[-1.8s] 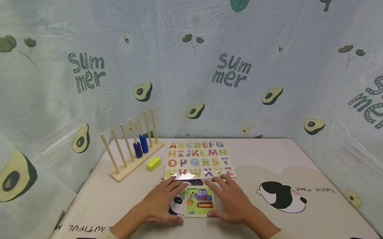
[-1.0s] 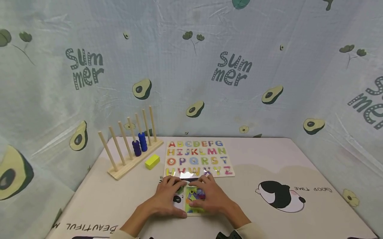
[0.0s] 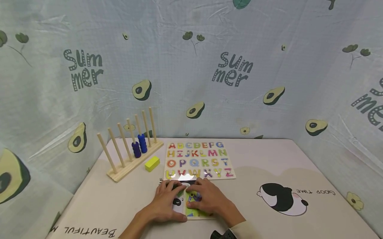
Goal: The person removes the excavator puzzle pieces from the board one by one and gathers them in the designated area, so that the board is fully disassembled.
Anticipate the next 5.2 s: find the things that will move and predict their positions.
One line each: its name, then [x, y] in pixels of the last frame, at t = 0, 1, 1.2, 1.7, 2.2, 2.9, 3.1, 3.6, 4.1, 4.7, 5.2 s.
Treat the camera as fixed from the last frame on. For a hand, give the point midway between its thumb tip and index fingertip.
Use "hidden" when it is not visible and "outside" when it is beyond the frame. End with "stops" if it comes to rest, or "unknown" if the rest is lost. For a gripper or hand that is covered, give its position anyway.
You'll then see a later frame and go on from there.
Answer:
green corner puzzle piece: [190, 195] [190, 195] [190, 195] [190, 195] [190, 195] [190, 195] [190, 193] [191, 192] [193, 190] [210, 184] [216, 188]
right hand: [183, 198] [181, 195] [182, 196] [181, 195] [180, 196] [180, 197] [181, 197] [184, 196] [187, 191] [203, 183] [211, 185]

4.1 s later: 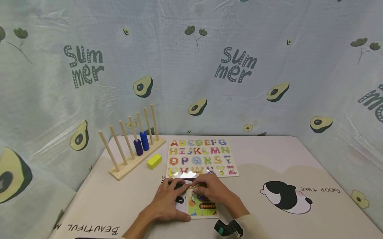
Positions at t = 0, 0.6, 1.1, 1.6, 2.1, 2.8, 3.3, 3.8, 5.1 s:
green corner puzzle piece: [196, 188] [213, 182] [219, 186] [221, 188] stops
right hand: [190, 189] [206, 181] [214, 183] [218, 184] [218, 187] [203, 190] [191, 196] stops

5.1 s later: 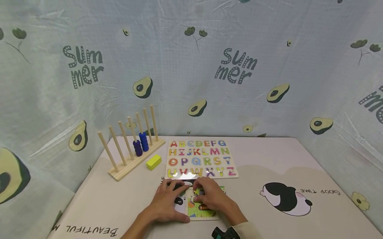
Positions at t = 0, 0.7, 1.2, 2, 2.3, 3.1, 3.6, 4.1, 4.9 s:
green puzzle piece with excavator arm: [198, 193] [198, 192] [205, 190] [224, 189] [227, 190] [229, 190] [229, 190] [230, 190] [232, 190]
right hand: [191, 195] [191, 192] [198, 190] [220, 184] [225, 184] [228, 186] [228, 187] [215, 189] [200, 198]

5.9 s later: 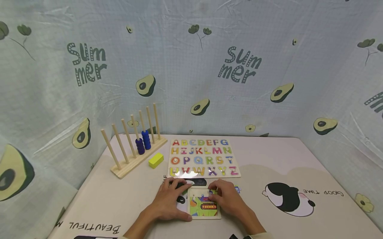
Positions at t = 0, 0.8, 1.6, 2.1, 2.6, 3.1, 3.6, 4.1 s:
green and purple corner puzzle piece: [213, 192] [225, 189] [242, 186] [245, 189] stops
right hand: [206, 192] [219, 183] [239, 178] [243, 181] [243, 183] [243, 184] [236, 179] [210, 185]

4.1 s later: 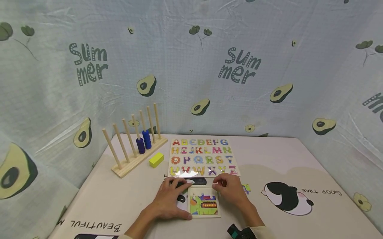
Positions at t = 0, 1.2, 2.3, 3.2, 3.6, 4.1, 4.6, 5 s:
puzzle piece with orange bucket: [194, 201] [194, 201] [195, 199] [197, 198] [206, 198] [223, 199] stops
right hand: [210, 184] [187, 202] [190, 197] [192, 196] [202, 196] [219, 196] [223, 197] [221, 199]

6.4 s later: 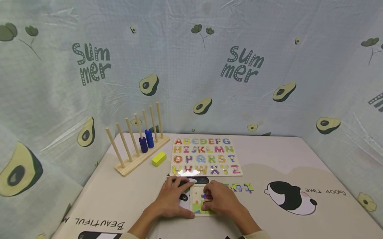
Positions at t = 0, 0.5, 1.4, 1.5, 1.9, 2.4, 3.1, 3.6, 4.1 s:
purple and red center puzzle piece: [206, 199] [207, 197] [209, 195] [211, 195] [221, 195] [236, 196] [241, 197] stops
right hand: [200, 201] [200, 200] [204, 192] [206, 191] [218, 191] [232, 191] [237, 191] stops

